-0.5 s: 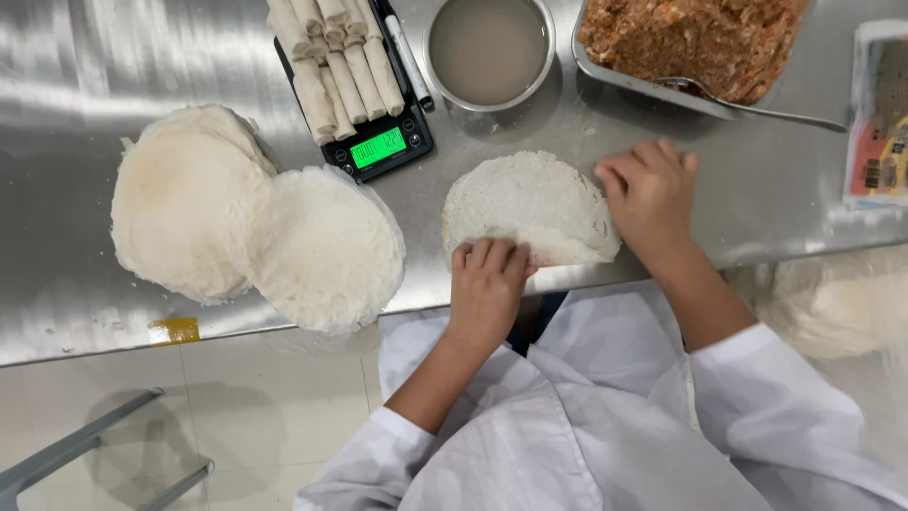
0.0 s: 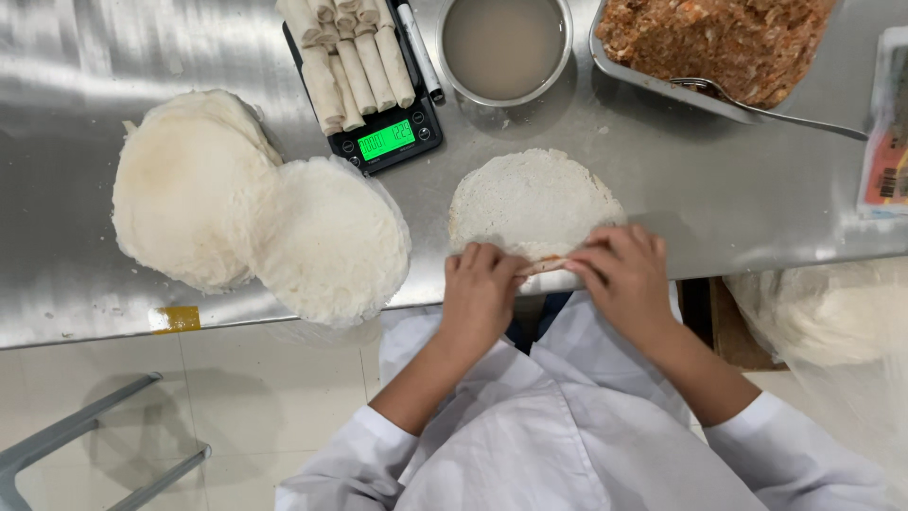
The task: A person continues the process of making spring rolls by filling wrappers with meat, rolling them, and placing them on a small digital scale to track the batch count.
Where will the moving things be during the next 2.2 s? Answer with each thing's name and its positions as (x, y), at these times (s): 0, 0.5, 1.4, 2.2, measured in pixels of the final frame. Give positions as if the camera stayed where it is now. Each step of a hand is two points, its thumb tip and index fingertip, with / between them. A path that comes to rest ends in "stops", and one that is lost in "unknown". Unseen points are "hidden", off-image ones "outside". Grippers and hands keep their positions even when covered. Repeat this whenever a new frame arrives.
spring roll wrapper with meat filling: (536, 216) (534, 211) (533, 210) (530, 190)
left hand: (522, 278)/(524, 265) (474, 276)/(477, 260) (519, 269)/(539, 281) (520, 241)/(527, 230)
right hand: (569, 263)/(574, 255) (535, 259)/(516, 252) (545, 265)/(535, 242) (548, 229)/(537, 225)

